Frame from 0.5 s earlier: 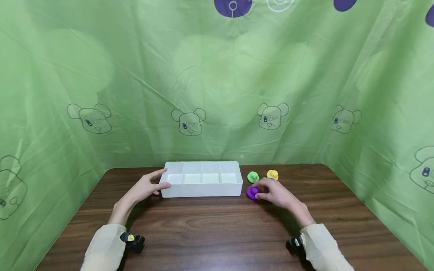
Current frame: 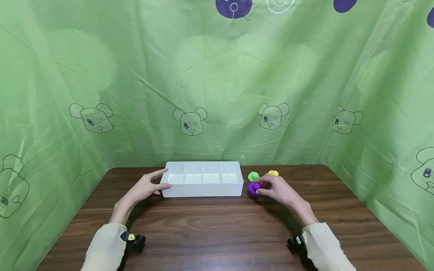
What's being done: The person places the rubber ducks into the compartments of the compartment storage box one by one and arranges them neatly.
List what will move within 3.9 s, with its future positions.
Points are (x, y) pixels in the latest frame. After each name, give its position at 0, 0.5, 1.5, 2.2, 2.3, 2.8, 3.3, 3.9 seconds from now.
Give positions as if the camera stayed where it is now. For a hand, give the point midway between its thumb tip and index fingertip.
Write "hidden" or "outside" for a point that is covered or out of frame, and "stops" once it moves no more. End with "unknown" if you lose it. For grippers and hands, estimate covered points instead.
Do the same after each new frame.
purple rubber duck: (254, 188) (253, 180) (235, 170) (226, 167) (225, 167) (219, 168) (210, 165) (203, 167)
right hand: (255, 189) (254, 181) (236, 171) (226, 169) (225, 168) (219, 168) (209, 167) (202, 168)

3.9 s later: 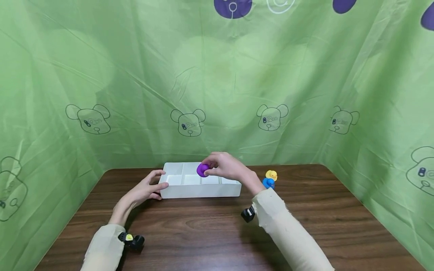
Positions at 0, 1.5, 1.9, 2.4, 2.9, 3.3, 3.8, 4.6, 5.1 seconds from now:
purple rubber duck: (203, 170) (191, 173) (185, 174) (176, 175) (173, 177) (172, 178) (173, 180) stops
right hand: (202, 171) (189, 174) (182, 174) (173, 176) (169, 178) (166, 181) (167, 183) (172, 175) (191, 167)

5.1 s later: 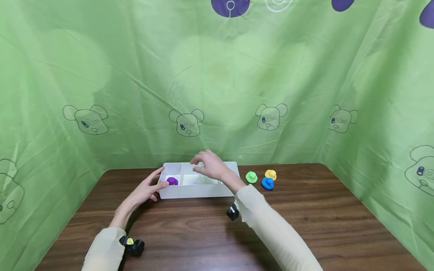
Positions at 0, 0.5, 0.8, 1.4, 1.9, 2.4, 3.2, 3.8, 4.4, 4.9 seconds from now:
right hand: (190, 167) (210, 162) (218, 161) (229, 162) (242, 166) (253, 173) (265, 176) (268, 177) (268, 182) (268, 183)

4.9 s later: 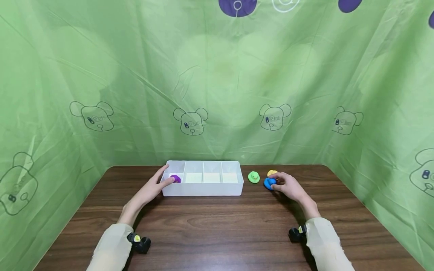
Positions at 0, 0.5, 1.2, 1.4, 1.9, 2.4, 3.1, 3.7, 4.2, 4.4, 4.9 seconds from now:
blue rubber duck: (270, 183) (270, 183) (269, 182) (269, 181) (266, 177) (263, 175) (254, 174) (246, 176) (233, 172) (227, 169) (211, 167)
right hand: (270, 183) (270, 182) (269, 181) (270, 180) (266, 177) (263, 175) (254, 175) (245, 175) (232, 171) (225, 170) (208, 167)

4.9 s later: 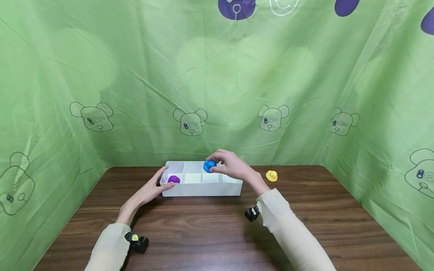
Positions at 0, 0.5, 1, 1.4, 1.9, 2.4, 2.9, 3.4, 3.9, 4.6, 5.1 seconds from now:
blue rubber duck: (210, 166) (198, 168) (192, 173) (192, 177) stops
right hand: (207, 167) (195, 168) (188, 174) (187, 177) (186, 181) (190, 176) (197, 170) (205, 165) (220, 165) (246, 168) (253, 171)

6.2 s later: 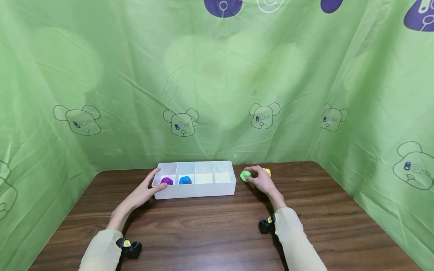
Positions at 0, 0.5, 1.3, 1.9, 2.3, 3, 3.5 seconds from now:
green rubber duck: (245, 176) (245, 175) (245, 170) (243, 167) (240, 166) (231, 166) (217, 166)
right hand: (245, 175) (245, 174) (244, 169) (242, 166) (239, 165) (229, 166) (215, 166)

